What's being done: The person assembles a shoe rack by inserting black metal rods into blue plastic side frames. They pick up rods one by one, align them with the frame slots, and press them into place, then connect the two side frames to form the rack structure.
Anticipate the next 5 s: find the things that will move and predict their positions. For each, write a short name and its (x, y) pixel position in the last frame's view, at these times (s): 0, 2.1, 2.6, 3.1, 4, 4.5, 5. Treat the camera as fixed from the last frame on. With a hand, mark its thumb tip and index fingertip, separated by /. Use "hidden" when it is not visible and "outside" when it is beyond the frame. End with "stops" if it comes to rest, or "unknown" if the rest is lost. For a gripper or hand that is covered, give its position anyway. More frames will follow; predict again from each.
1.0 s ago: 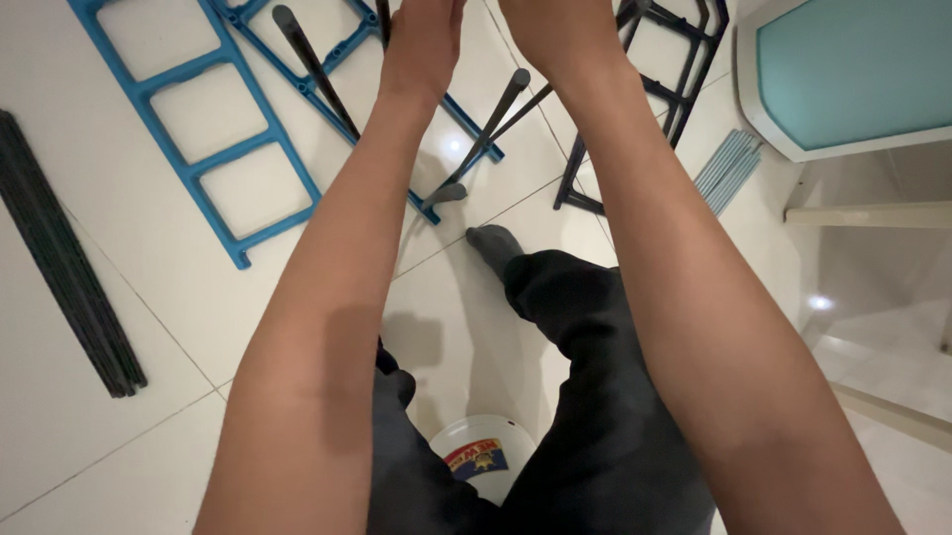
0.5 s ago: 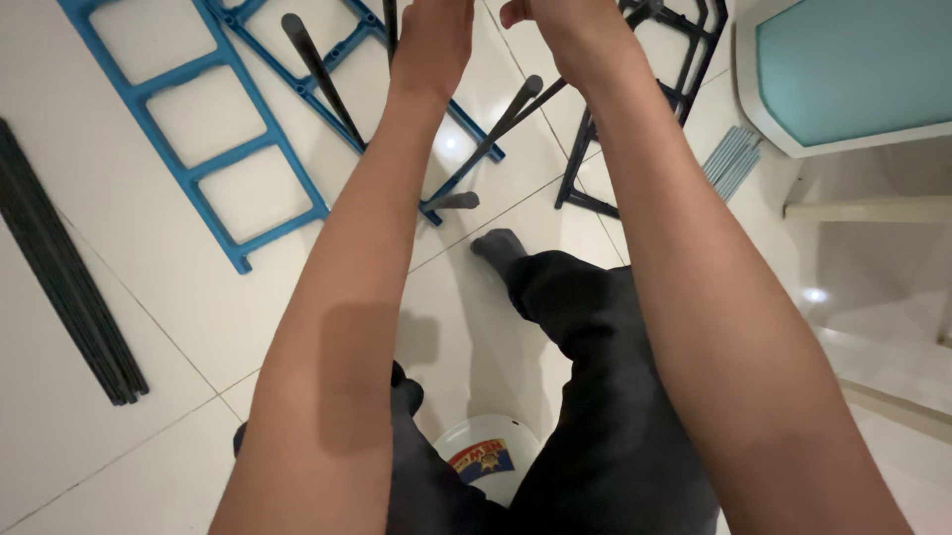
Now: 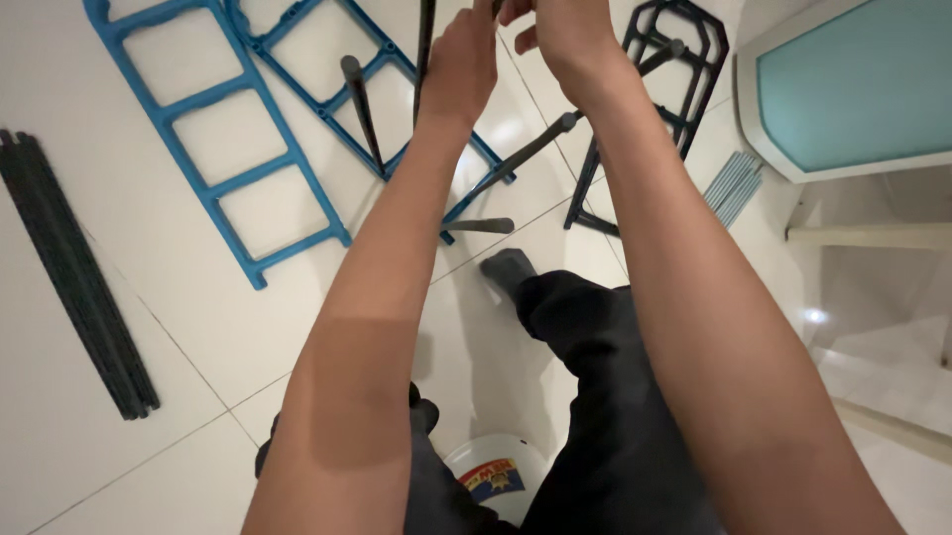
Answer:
black metal rod: (494, 7) hidden hidden hidden (474, 70) (470, 95) (467, 121)

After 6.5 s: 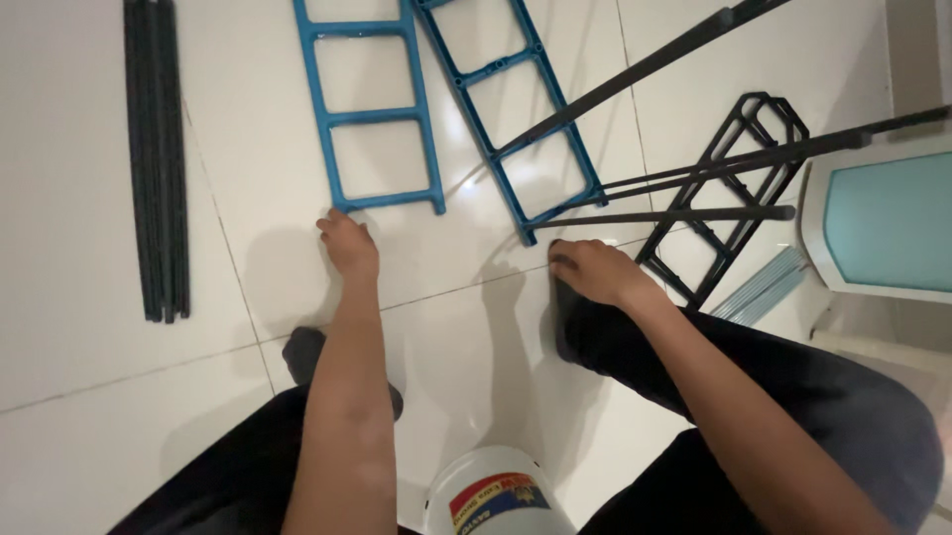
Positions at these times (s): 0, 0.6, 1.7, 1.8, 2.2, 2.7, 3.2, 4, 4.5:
blue plastic ladder-shaped side frame: (361, 45) (408, 50) outside outside (861, 40) (782, 80) (703, 91) outside outside
left hand: (361, 227)/(339, 218) (392, 171)/(402, 180) outside/(781, 527) outside/(780, 511) (801, 469)/(740, 399) (829, 426)/(762, 356) (711, 334)/(679, 308) (685, 241)/(660, 160) (678, 231)/(659, 168)
right hand: (555, 268)/(553, 261) (542, 256)/(539, 247) outside outside outside outside/(906, 208) outside/(897, 205) (920, 149)/(853, 182) (920, 149)/(863, 164)

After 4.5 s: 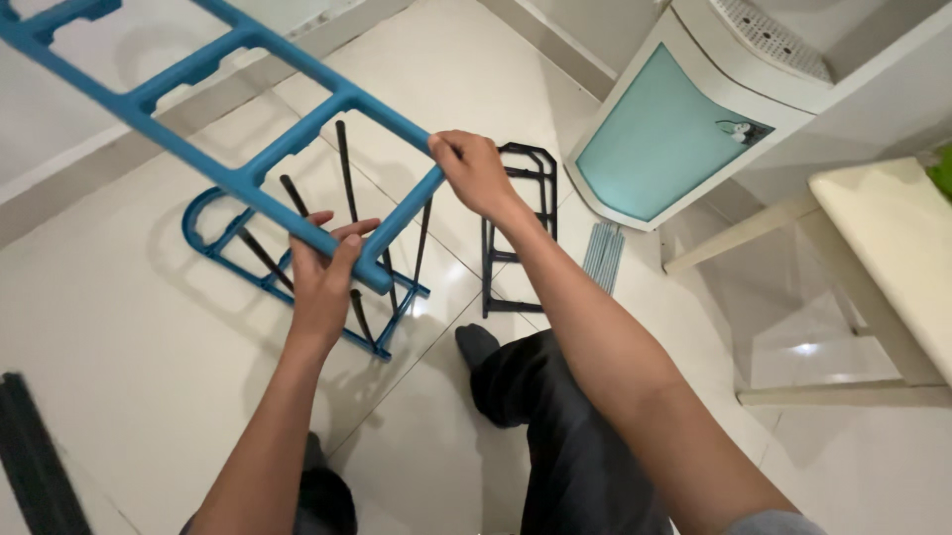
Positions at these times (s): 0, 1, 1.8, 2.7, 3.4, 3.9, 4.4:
blue plastic ladder-shaped side frame: (208, 77) (233, 126) (256, 119) (284, 146) (282, 154) (280, 153) (274, 158)
left hand: (351, 237)/(332, 216) (337, 235)/(316, 214) (329, 241)/(314, 217) (330, 236)/(378, 241) (342, 260)/(377, 236) (335, 259)/(367, 235) (339, 267)/(367, 238)
right hand: (432, 141)/(435, 159) (446, 145)/(427, 158) (439, 160)/(423, 163) (438, 158)/(412, 159) (431, 162)/(406, 160) (427, 167)/(408, 163) (425, 169)/(404, 163)

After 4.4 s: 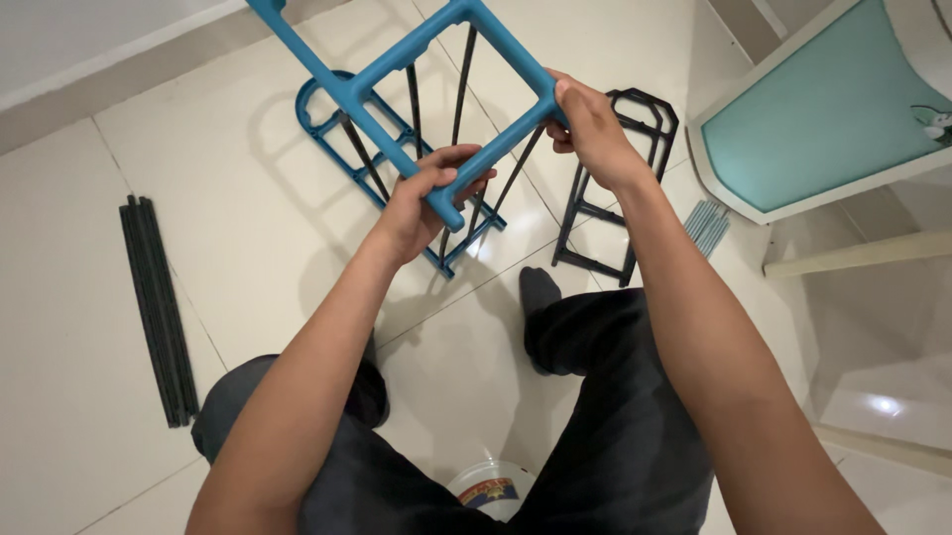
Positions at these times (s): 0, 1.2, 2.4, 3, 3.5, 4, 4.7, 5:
blue plastic ladder-shaped side frame: (405, 42) (400, 52) (393, 62) (385, 65) (378, 63) (372, 59) (391, 54) (395, 55)
left hand: (449, 173)/(478, 149) (429, 215)/(440, 194) (430, 207)/(426, 167) (427, 193)/(428, 178) (416, 185)/(416, 177) (411, 180)/(379, 142) (436, 177)/(437, 176) (442, 180)/(441, 176)
right hand: (559, 82)/(532, 73) (557, 78)/(527, 70) (553, 82)/(523, 89) (546, 79)/(526, 79) (577, 79)/(537, 86) (540, 129)/(523, 130) (492, 150)/(473, 153) (499, 134)/(481, 165)

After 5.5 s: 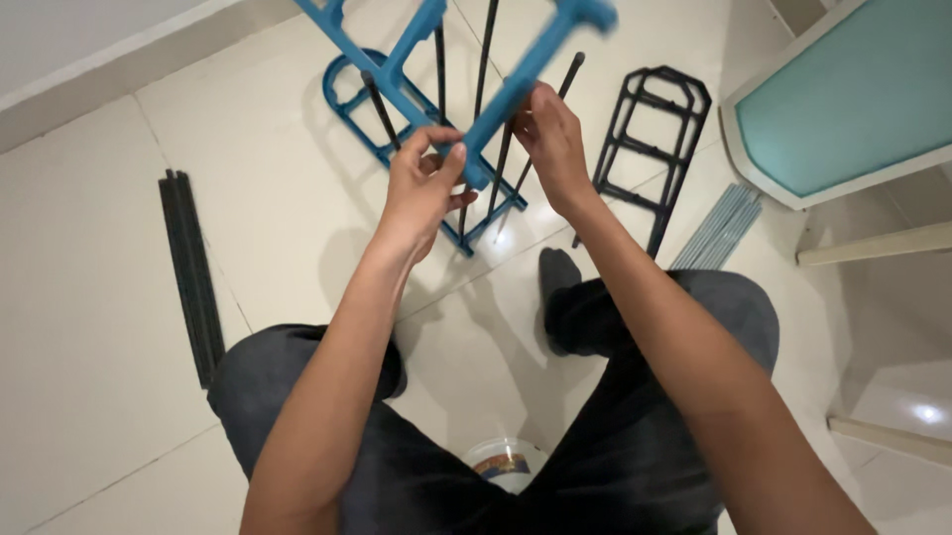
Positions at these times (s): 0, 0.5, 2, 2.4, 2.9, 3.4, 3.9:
blue plastic ladder-shaped side frame: (419, 27) (445, 7) outside outside outside outside outside
left hand: (460, 155)/(460, 148) (476, 161)/(474, 155) (501, 153)/(520, 121) (530, 183)/(513, 141) (562, 169)/(543, 136) (512, 79)/(487, 32) (502, 43)/(478, 6)
right hand: (537, 100)/(506, 92) (584, 66)/(562, 80) (608, 80)/(579, 103) (640, 101)/(598, 116) (694, 79)/(636, 120) outside outside

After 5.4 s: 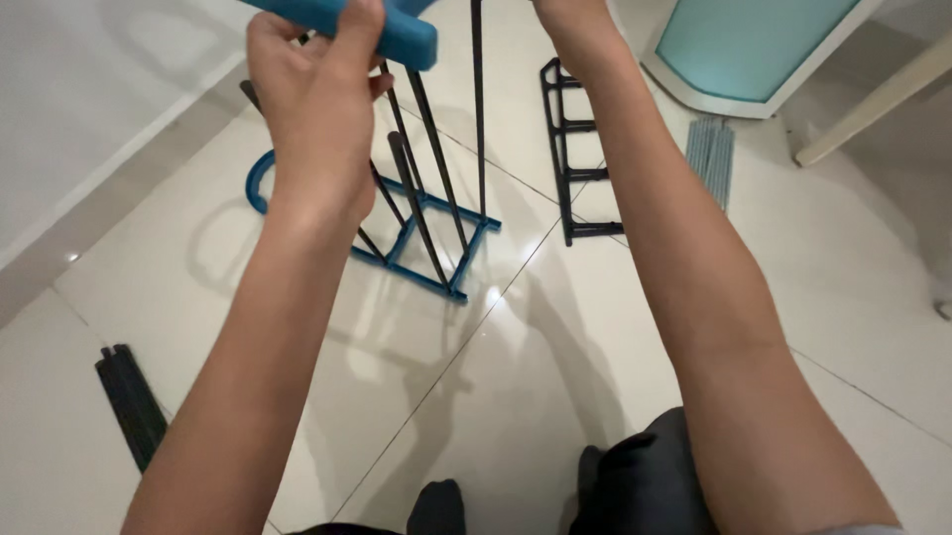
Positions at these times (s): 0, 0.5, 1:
blue plastic ladder-shaped side frame: (335, 18) (271, 16) (307, 21)
left hand: outside/(325, 6) outside (315, 13)/(334, 21)

